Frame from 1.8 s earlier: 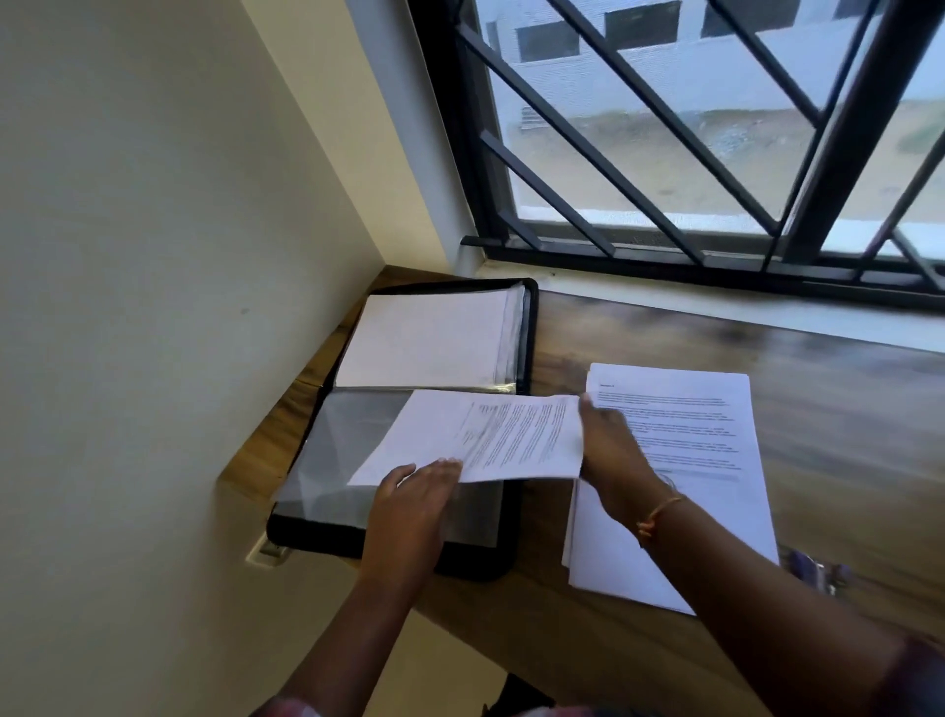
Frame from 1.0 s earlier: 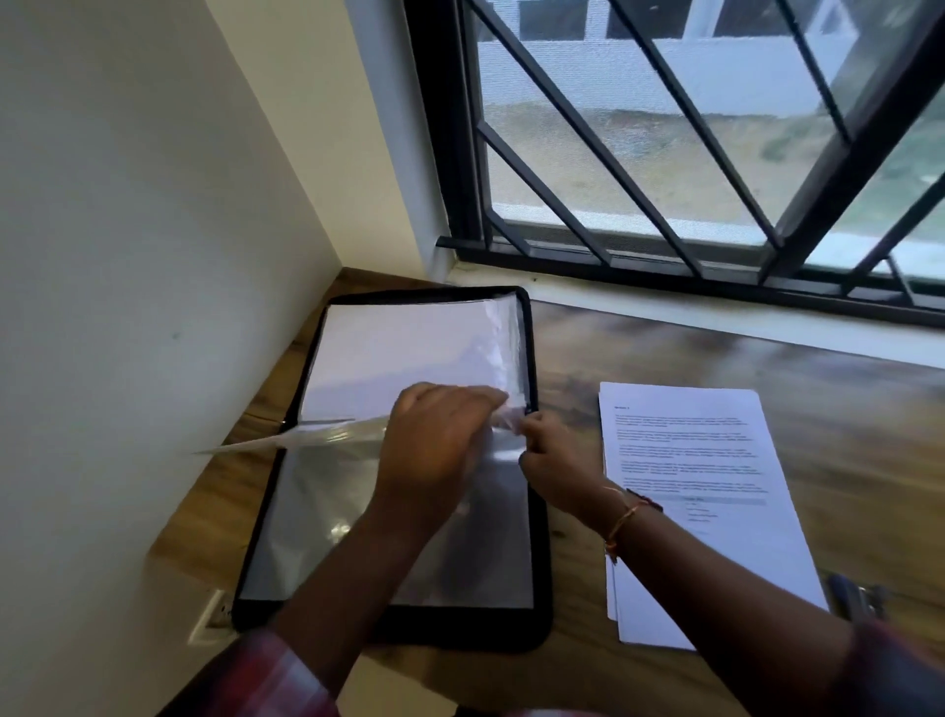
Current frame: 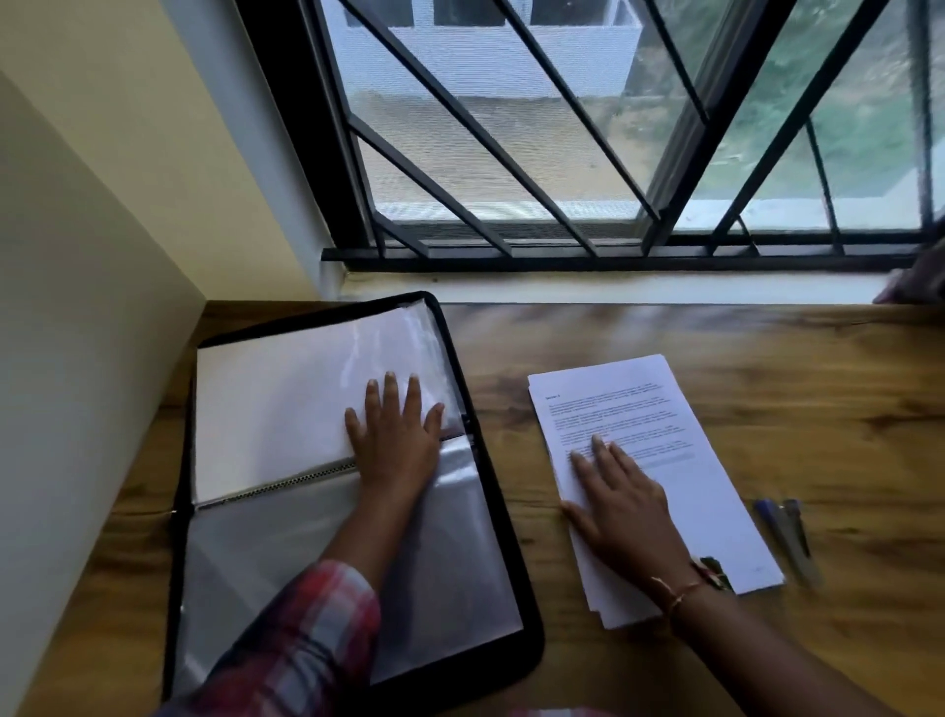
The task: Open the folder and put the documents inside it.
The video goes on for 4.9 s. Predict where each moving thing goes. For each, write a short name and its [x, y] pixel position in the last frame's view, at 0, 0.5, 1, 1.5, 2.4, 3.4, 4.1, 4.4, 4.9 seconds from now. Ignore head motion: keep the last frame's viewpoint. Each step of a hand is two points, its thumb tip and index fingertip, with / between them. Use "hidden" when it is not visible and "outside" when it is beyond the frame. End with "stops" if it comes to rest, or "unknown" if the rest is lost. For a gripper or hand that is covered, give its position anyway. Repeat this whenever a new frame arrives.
printed white document: [645, 476] [638, 481] [688, 494] [695, 438] [632, 446] [597, 460] [580, 452] [579, 449] [576, 443]
left hand: [435, 406]/[411, 376] [586, 459]/[561, 449] [599, 432]/[599, 423] [603, 347]/[614, 328] [474, 562]/[480, 579] [475, 565]/[475, 568] [506, 594]/[479, 571] [482, 599]/[478, 580] [489, 616]/[487, 588]
right hand: [565, 495]/[577, 456] [621, 487]/[631, 444] [655, 439]/[680, 367] [703, 375]/[703, 385] [711, 412]/[691, 398] [663, 436]/[645, 424] [647, 424]/[629, 410] stops

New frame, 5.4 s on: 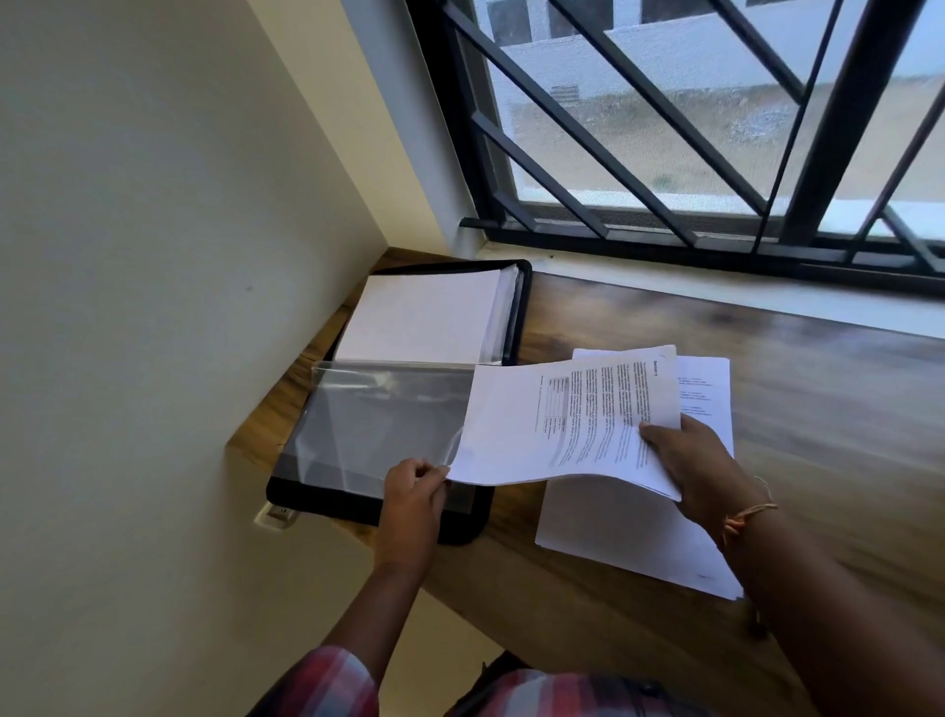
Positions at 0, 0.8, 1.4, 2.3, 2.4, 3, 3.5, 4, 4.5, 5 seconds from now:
printed white document: [571, 421] [575, 444] [572, 453] [557, 451] [550, 444] [472, 422] [376, 403] [359, 320] [404, 323] [409, 323]
printed white document: [639, 500] [639, 500] [639, 500] [639, 500] [639, 500] [639, 500] [639, 500] [639, 500] [639, 500] [488, 418]
left hand: [439, 488]/[443, 471] [443, 504]/[452, 495] [444, 502]/[451, 497] [449, 499]/[456, 485] [448, 498]/[456, 478] [447, 487]/[453, 457] [436, 419]/[441, 395] [456, 258]/[466, 237] [488, 351]/[481, 324] [548, 436]/[551, 417]
right hand: [645, 429]/[639, 414] [644, 452]/[636, 435] [635, 471]/[629, 452] [621, 478]/[615, 461] [613, 469]/[606, 450] [581, 407]/[581, 408] [488, 405]/[467, 404] [472, 383]/[485, 342] [495, 412]/[508, 378] [592, 458]/[623, 435]

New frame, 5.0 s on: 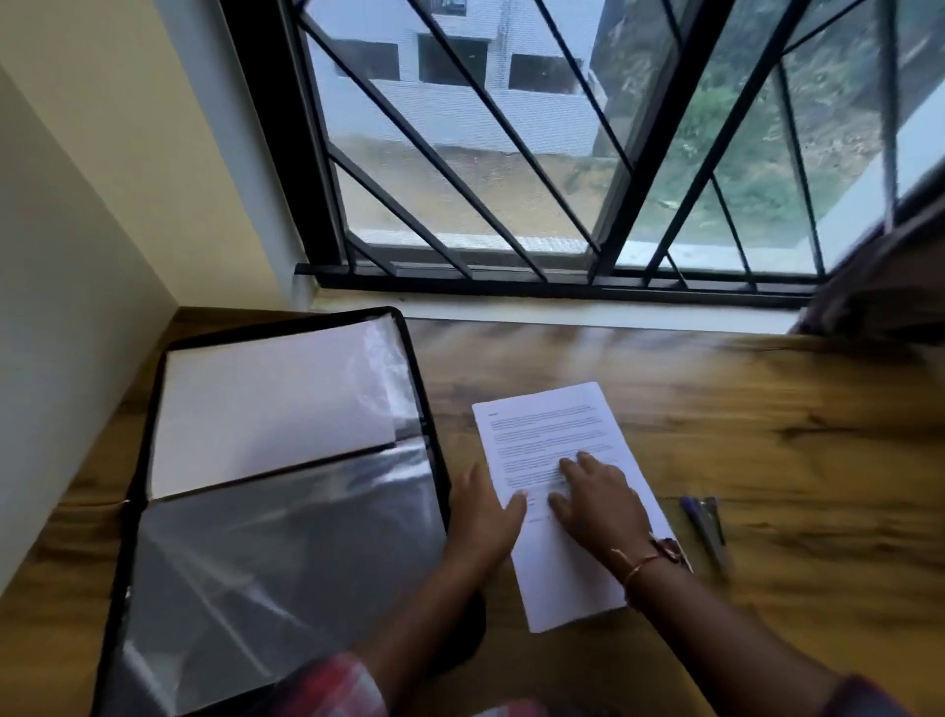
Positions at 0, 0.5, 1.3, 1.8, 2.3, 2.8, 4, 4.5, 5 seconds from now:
printed white document: [561, 495] [574, 505] [577, 459] [568, 414] [557, 442] [559, 449] [540, 486] [518, 455] [507, 450]
left hand: [520, 488]/[510, 466] [559, 497]/[532, 490] [541, 451]/[558, 419] [457, 409]/[434, 381] [441, 561]/[433, 549] [439, 545]/[433, 559] [418, 528]/[424, 533] [430, 584]/[431, 581] [445, 590]/[443, 573]
right hand: [552, 492]/[562, 460] [584, 528]/[581, 499] [628, 395]/[640, 334] [641, 363]/[625, 357] [632, 397]/[618, 377] [627, 404]/[612, 389] [602, 430]/[593, 429] [586, 420]/[576, 417] [585, 432]/[577, 428]

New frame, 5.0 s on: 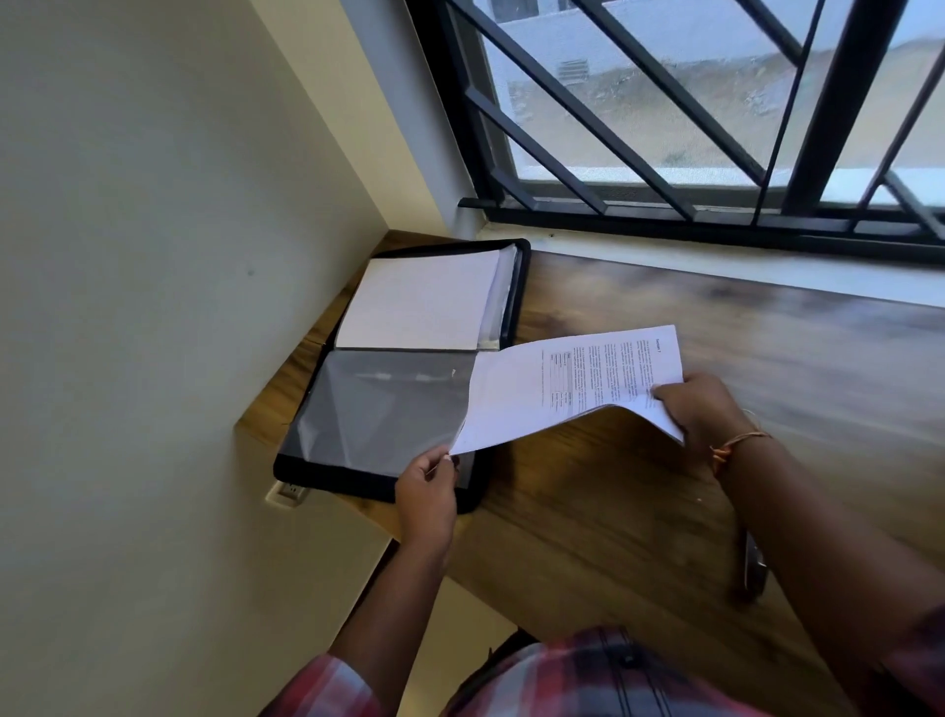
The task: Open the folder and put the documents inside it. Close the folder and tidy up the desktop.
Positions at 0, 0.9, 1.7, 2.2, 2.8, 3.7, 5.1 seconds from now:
black zippered document folder: [412, 355] [412, 355] [412, 355] [412, 355] [412, 355] [412, 354] [435, 372]
printed white document: [569, 384] [567, 395] [476, 402] [401, 387] [352, 365] [400, 409] [435, 460]
left hand: [447, 459]/[450, 447] [447, 455]/[445, 451] [448, 433]/[450, 433] [441, 400]/[442, 401] [442, 358]/[446, 358] [386, 323]/[347, 322] [374, 443]/[384, 413]
right hand: [659, 391]/[661, 387] [652, 406]/[649, 398] [563, 390]/[553, 395] [497, 385]/[482, 383] [470, 371]/[466, 376] [461, 432]/[502, 391] [469, 337]/[473, 348]

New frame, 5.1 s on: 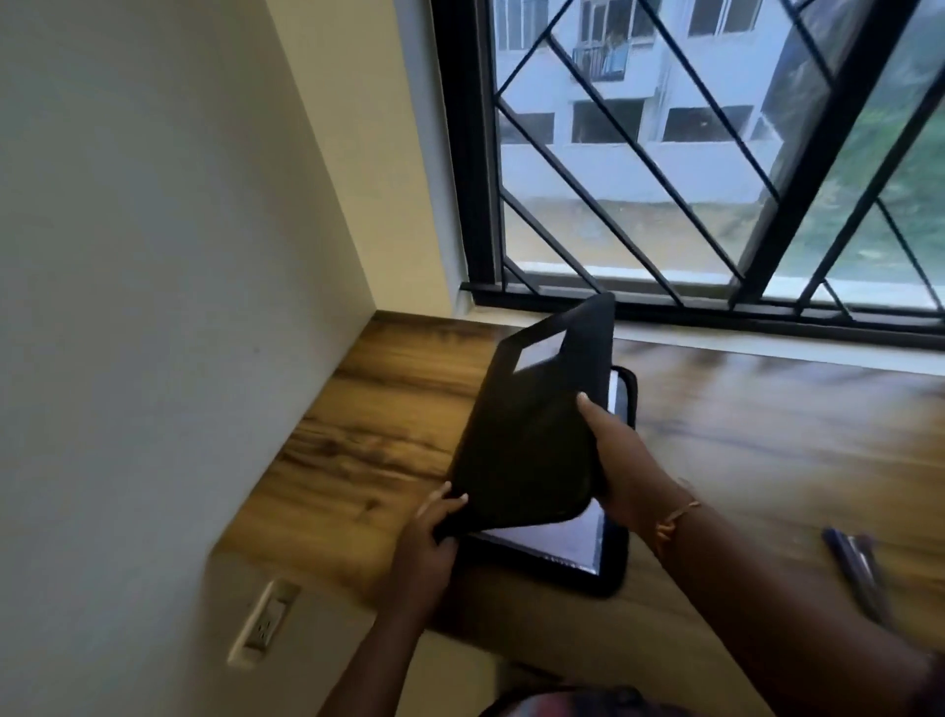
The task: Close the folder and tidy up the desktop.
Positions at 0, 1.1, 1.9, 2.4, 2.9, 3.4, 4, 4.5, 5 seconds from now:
black zippered document folder: [534, 444] [549, 454] [534, 349] [523, 381] [501, 348] [508, 388] [515, 396] [528, 362] [447, 383]
left hand: [450, 538]/[468, 498] [427, 498]/[440, 506] [455, 418]/[453, 386] [436, 420]/[430, 381] [410, 360]/[403, 323] [408, 361]/[422, 359] [416, 444]/[403, 392] [389, 377]/[391, 345] [364, 331]/[342, 309]
right hand: [583, 402]/[568, 415] [612, 477]/[615, 486] [608, 412]/[614, 363] unknown

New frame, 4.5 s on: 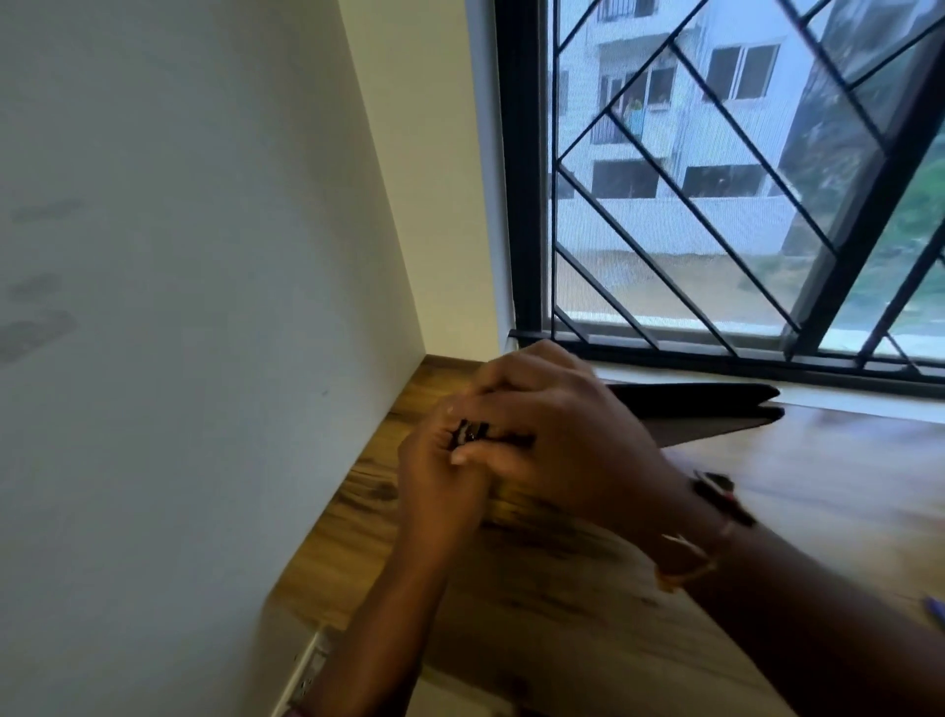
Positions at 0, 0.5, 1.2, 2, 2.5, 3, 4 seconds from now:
black zippered document folder: [642, 414] [559, 432] [550, 412] [542, 375] [517, 371] stops
left hand: [489, 423]/[500, 393] [473, 378]/[458, 358] [422, 340]/[438, 339] [429, 278]/[445, 275] [371, 293]/[387, 298] [401, 292]/[404, 291] [375, 287]/[364, 283]
right hand: [460, 446]/[450, 413] [466, 365]/[450, 355] [448, 313]/[456, 317] [455, 281]/[445, 261] [441, 279]/[436, 294] [449, 294]/[447, 302] [655, 286]/[646, 284]

